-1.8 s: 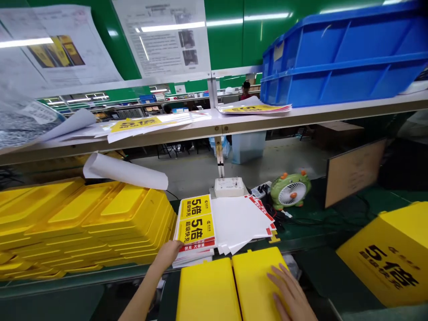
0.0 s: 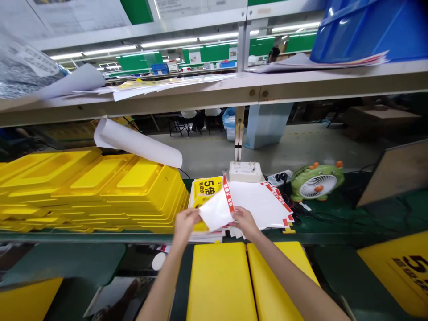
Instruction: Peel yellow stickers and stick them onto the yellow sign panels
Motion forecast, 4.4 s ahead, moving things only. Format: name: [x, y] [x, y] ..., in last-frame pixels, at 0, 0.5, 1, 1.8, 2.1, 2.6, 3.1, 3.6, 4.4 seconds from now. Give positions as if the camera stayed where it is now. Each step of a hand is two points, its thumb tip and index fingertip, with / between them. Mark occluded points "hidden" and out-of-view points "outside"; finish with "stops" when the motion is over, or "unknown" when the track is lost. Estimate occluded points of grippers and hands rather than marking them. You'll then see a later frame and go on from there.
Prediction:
yellow printed sticker: [211, 212] [117, 237] [304, 306] outside outside outside outside outside outside
yellow printed sticker: [208, 206] [208, 221] [214, 221] stops
white backing sheet with red strip: [222, 207] [227, 213] [234, 218] stops
left hand: [199, 213]/[200, 213] [168, 318]/[169, 314] outside/[257, 286] outside/[277, 318] outside outside stops
right hand: [230, 211]/[230, 208] [247, 219]/[243, 216] outside/[344, 310] outside outside outside outside outside outside

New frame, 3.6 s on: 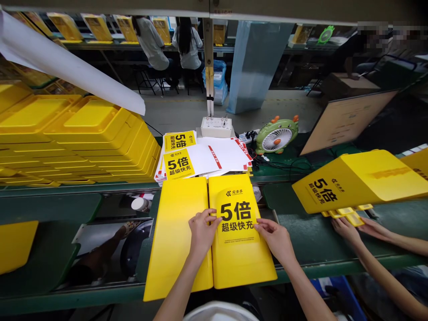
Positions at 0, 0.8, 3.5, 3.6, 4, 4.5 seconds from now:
yellow printed sticker: [178, 164] [178, 164] [178, 154] [177, 148] [174, 153] [175, 152]
white backing sheet with red strip: [195, 160] [195, 160] [197, 157] [199, 151] [204, 142] [206, 140]
left hand: [220, 217]/[218, 214] [221, 217]/[218, 215] [174, 160]/[170, 152] [173, 156]/[170, 149] [177, 159]/[173, 154] [185, 159]/[188, 162]

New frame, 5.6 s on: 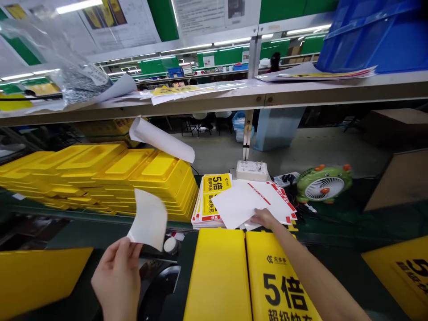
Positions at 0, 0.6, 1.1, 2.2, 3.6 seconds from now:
yellow sign panel box: [219, 278] [219, 278] [219, 278] [219, 278] outside
yellow sign panel box: [281, 278] [281, 278] [281, 278] [281, 278] outside
yellow printed sticker: [148, 219] [218, 278] [217, 298] [217, 295] [220, 308]
left hand: [132, 238]/[131, 237] [197, 303]/[189, 276] [196, 316]/[191, 301] [196, 309]/[193, 300] outside
right hand: [253, 203]/[252, 205] [236, 298]/[230, 285] [234, 320]/[242, 294] [235, 317]/[242, 299] outside/[259, 309]

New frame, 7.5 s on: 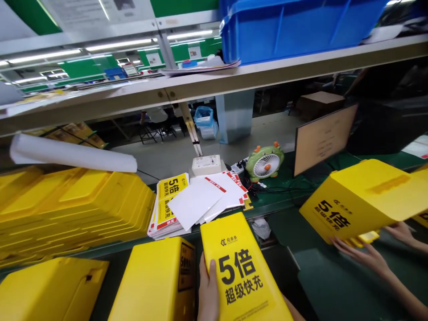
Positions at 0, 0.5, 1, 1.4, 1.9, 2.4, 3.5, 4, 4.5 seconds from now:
yellow sign panel box: [155, 284] [155, 284] [155, 284] [155, 284] [157, 305] hidden [179, 256] stops
yellow sign panel box: [241, 272] [227, 300] [255, 292] [230, 283] [222, 280] [227, 273] [222, 245] stops
yellow printed sticker: [239, 275] [224, 286] hidden hidden hidden hidden hidden hidden hidden
white backing sheet with red strip: [197, 202] [197, 202] [197, 202] [197, 202] [197, 202] [197, 202] [209, 191] [214, 192] [221, 195]
yellow printed sticker: [167, 208] [167, 208] [167, 208] [167, 208] [167, 208] [167, 208] [175, 204] [176, 204] [171, 207]
left hand: [210, 261]/[204, 255] [198, 271]/[195, 259] unknown

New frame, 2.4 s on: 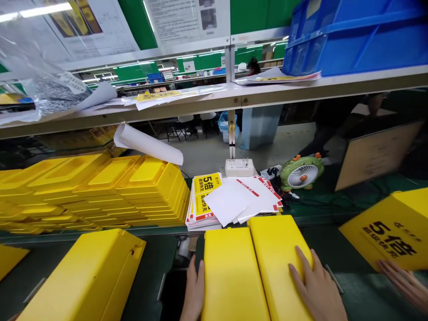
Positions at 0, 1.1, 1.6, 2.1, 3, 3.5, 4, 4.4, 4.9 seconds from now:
yellow sign panel box: [284, 267] [305, 290] stops
white backing sheet with red strip: [231, 201] [244, 190] [250, 192] [258, 196] stops
yellow printed sticker: [203, 204] [213, 198] [213, 198] [212, 200] [201, 186] [193, 212] [232, 280] [237, 280] [232, 317]
white backing sheet with red strip: [207, 196] [212, 192] [212, 194] [211, 195] [212, 193] [217, 198] stops
right hand: [293, 266]/[297, 248] [249, 201]/[243, 195] [234, 198]/[236, 201] [225, 201]/[228, 202] [232, 196]/[232, 200] [217, 221]/[217, 202] [249, 303]/[251, 307] [255, 312]/[260, 287] outside

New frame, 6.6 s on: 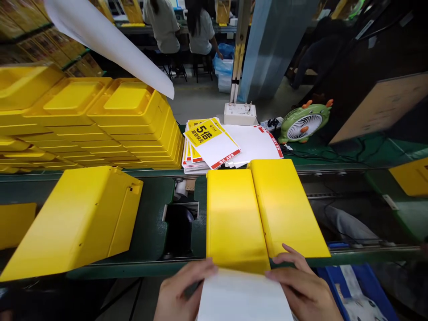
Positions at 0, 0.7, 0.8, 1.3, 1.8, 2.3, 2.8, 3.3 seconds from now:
yellow printed sticker: [242, 299] [237, 220] [237, 219] [237, 215] [237, 214] [238, 213] [254, 212] [255, 214]
left hand: [212, 273]/[212, 252] [221, 235]/[210, 209] [221, 233]/[211, 208] [221, 227]/[213, 206] [220, 226]/[213, 207] [221, 226]/[214, 208] [225, 222]/[221, 209] [257, 284]/[259, 247]
right hand: [276, 278]/[267, 273] [256, 228]/[255, 213] [256, 227]/[255, 214] [256, 222]/[256, 214] [256, 221]/[255, 213] [257, 220]/[257, 213] [275, 221]/[273, 212] [285, 228]/[277, 216]

